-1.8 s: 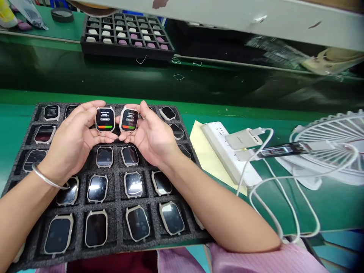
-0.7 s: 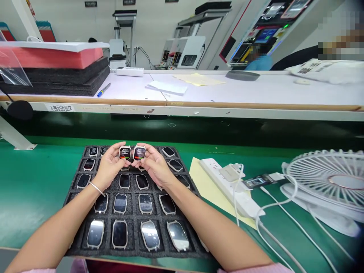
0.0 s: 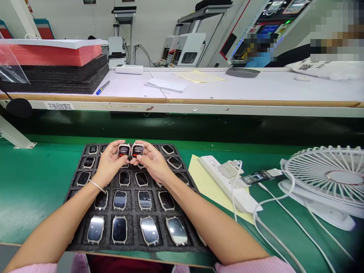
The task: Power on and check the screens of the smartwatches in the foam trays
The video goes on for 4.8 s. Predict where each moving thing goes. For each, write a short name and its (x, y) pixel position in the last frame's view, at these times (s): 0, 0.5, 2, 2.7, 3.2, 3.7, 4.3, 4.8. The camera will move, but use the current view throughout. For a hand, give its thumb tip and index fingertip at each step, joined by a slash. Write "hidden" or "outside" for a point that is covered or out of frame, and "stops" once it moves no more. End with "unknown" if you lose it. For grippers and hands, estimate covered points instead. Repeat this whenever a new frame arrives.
silver square smartwatch: (123, 151) (128, 152) (130, 80) (142, 12) (129, 141) (128, 156) (128, 157) (128, 159)
silver square smartwatch: (138, 151) (141, 152) (162, 75) outside (148, 142) (142, 156) stops
left hand: (131, 157)/(124, 142) (129, 155)/(127, 144) (141, 97)/(133, 53) (157, 49)/outside (136, 152)/(131, 128) (134, 161)/(129, 146) (132, 162)/(129, 148) (130, 163)/(128, 151)
right hand: (136, 157)/(136, 143) (136, 153)/(138, 146) (171, 63)/(159, 59) (189, 38)/outside (147, 151)/(144, 129) (142, 160)/(138, 148) (140, 163)/(138, 149) (141, 163)/(138, 151)

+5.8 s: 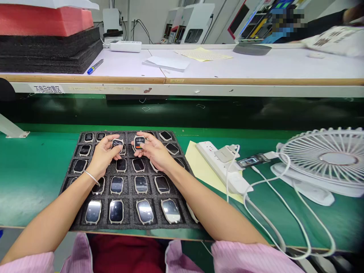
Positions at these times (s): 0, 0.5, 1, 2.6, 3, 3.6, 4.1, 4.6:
silver square smartwatch: (117, 145) (114, 129) (117, 135) stops
silver square smartwatch: (139, 143) (139, 132) (134, 135) stops
silver square smartwatch: (151, 134) hidden hidden hidden hidden (119, 147) stops
silver square smartwatch: (166, 136) (166, 136) hidden (142, 140) (138, 142) (133, 149) stops
left hand: (124, 146)/(119, 137) (118, 136)/(116, 122) (124, 135)/(122, 123) unknown
right hand: (138, 144)/(137, 134) (136, 139)/(135, 127) (144, 128)/(143, 121) (136, 141)/(130, 135) (137, 149)/(130, 134) (138, 151)/(128, 139) (139, 153)/(129, 141) (140, 154)/(129, 142)

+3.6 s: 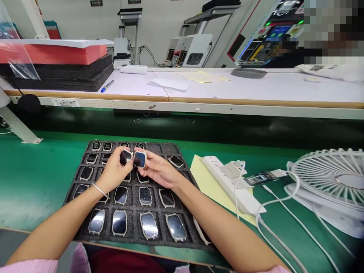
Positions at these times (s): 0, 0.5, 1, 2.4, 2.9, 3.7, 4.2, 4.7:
left hand: (132, 160)/(130, 151) (133, 160)/(130, 152) (134, 161)/(131, 153) (134, 161)/(131, 153) (134, 161)/(131, 153) (128, 151)/(127, 144) (132, 158)/(130, 149) (133, 160)/(130, 151)
right hand: (144, 162)/(134, 150) (145, 163)/(135, 152) (145, 165)/(135, 152) (146, 165)/(136, 153) (145, 165)/(135, 153) (145, 155)/(141, 148) (143, 161)/(140, 149) (142, 159)/(140, 151)

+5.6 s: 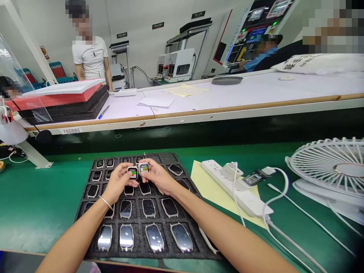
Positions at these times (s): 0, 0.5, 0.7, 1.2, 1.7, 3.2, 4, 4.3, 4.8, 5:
silver square smartwatch: (133, 173) (133, 173) (133, 173) (132, 173) (132, 174) (47, 258) (123, 159) (126, 159) (127, 161) (129, 161)
silver square smartwatch: (144, 169) (144, 170) (145, 168) (143, 170) (143, 171) hidden (149, 152) (152, 149) (145, 161) (144, 161)
left hand: (135, 172)/(132, 165) (133, 172)/(131, 166) (134, 173)/(132, 166) (133, 174)/(132, 166) (136, 176)/(133, 168) outside/(66, 209) (132, 166)/(125, 147) (135, 167)/(127, 146) (137, 168)/(128, 154) (137, 167)/(129, 152)

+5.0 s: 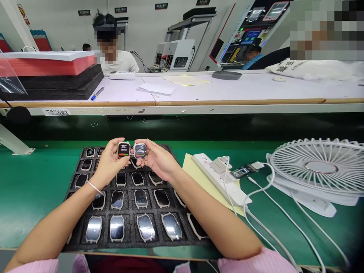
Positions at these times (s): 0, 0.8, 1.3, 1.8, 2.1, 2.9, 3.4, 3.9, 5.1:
silver square smartwatch: (123, 149) (125, 146) (123, 145) (125, 129) (122, 126) (123, 129) (108, 125) (108, 17) (128, 166)
silver square smartwatch: (140, 150) (140, 146) (140, 145) (143, 129) (142, 123) (148, 126) (144, 120) (159, 23) (144, 167)
left hand: (132, 157)/(124, 140) (130, 155)/(125, 135) (132, 151)/(124, 133) (127, 137)/(124, 115) (124, 130)/(123, 110) (122, 139)/(123, 111) (108, 134)/(106, 105) (115, 52)/outside (136, 175)/(130, 153)
right hand: (143, 138)/(135, 142) (140, 155)/(137, 138) (139, 153)/(136, 136) (143, 138)/(139, 119) (136, 126)/(137, 113) (142, 137)/(141, 112) (139, 134)/(136, 108) (154, 50)/outside (145, 176)/(139, 158)

